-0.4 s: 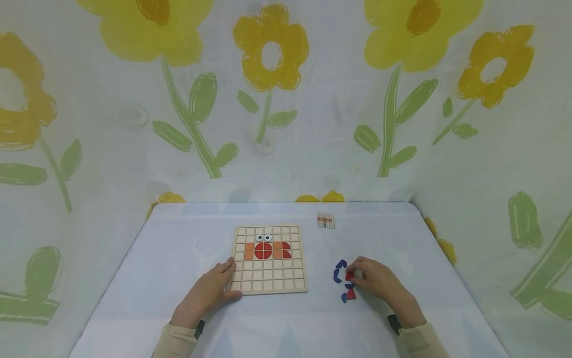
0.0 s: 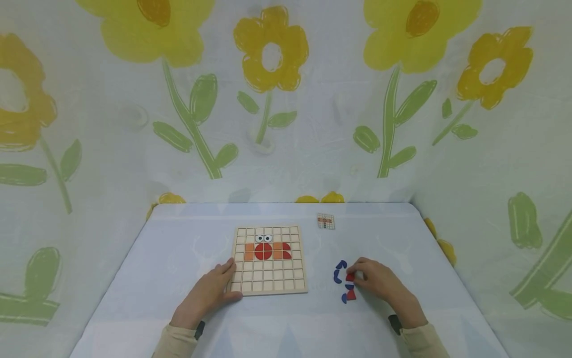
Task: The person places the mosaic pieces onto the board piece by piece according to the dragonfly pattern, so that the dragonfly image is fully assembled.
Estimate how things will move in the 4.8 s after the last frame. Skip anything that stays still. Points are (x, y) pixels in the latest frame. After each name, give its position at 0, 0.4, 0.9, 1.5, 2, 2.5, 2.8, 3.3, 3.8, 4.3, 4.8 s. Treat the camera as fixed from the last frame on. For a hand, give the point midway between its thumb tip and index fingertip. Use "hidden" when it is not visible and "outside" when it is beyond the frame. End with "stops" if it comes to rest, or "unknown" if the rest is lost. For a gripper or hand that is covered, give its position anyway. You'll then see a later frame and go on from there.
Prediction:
red quarter-circle mosaic piece: (350, 276) (349, 273) (335, 264) (299, 251) (277, 241) (253, 241) (244, 244) (242, 247) stops
right hand: (349, 281) (349, 278) (334, 269) (298, 254) (276, 245) (252, 244) (243, 248) (239, 249) stops

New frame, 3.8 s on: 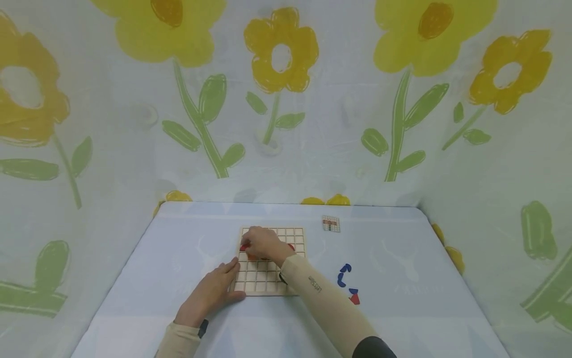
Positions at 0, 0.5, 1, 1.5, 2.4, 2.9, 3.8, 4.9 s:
right hand: (242, 251) (242, 250) (242, 249) (241, 247) (277, 258) (316, 264) (348, 284) (354, 305)

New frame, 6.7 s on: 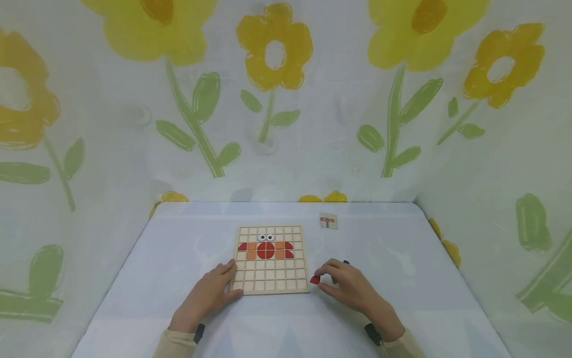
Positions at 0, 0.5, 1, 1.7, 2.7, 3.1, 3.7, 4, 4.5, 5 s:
red quarter-circle mosaic piece: (315, 279) (294, 269) (271, 255) (246, 251) (241, 256) stops
right hand: (315, 285) (294, 274) (270, 260) (244, 255) (238, 259) stops

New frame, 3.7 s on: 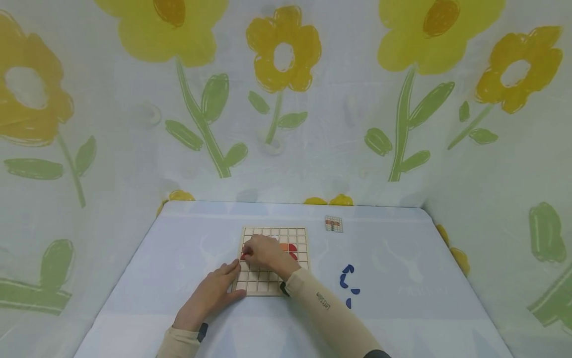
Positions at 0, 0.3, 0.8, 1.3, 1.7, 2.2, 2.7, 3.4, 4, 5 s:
right hand: (242, 259) (242, 258) (243, 258) (243, 258) (260, 256) (304, 261) (338, 270) stops

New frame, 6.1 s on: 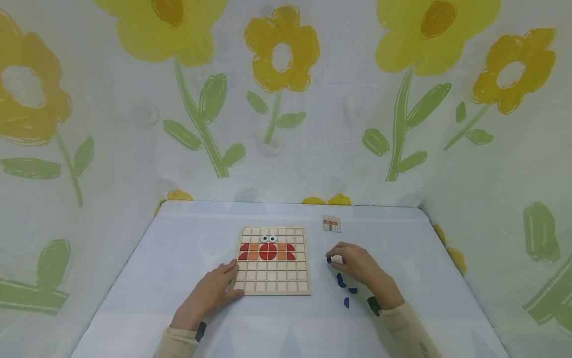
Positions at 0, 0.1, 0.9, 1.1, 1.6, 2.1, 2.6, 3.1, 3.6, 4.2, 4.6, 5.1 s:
blue semicircle mosaic piece: (329, 260) (321, 257) (276, 254) (270, 258) (263, 263) stops
right hand: (327, 264) (319, 262) (273, 258) (268, 262) (259, 268) (260, 270) (260, 269) (260, 269) (265, 267) (302, 262) (333, 258) (350, 264)

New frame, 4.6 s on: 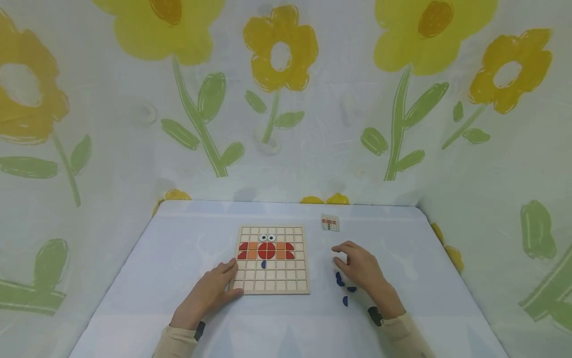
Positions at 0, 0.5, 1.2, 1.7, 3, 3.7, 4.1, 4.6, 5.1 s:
blue semicircle mosaic piece: (350, 267) (350, 267) (349, 265) (346, 262) (316, 252) (279, 257) (272, 259) (269, 264) (269, 264)
right hand: (332, 257) (349, 263) (347, 270) (344, 266) (312, 256) (276, 263) (268, 267) stops

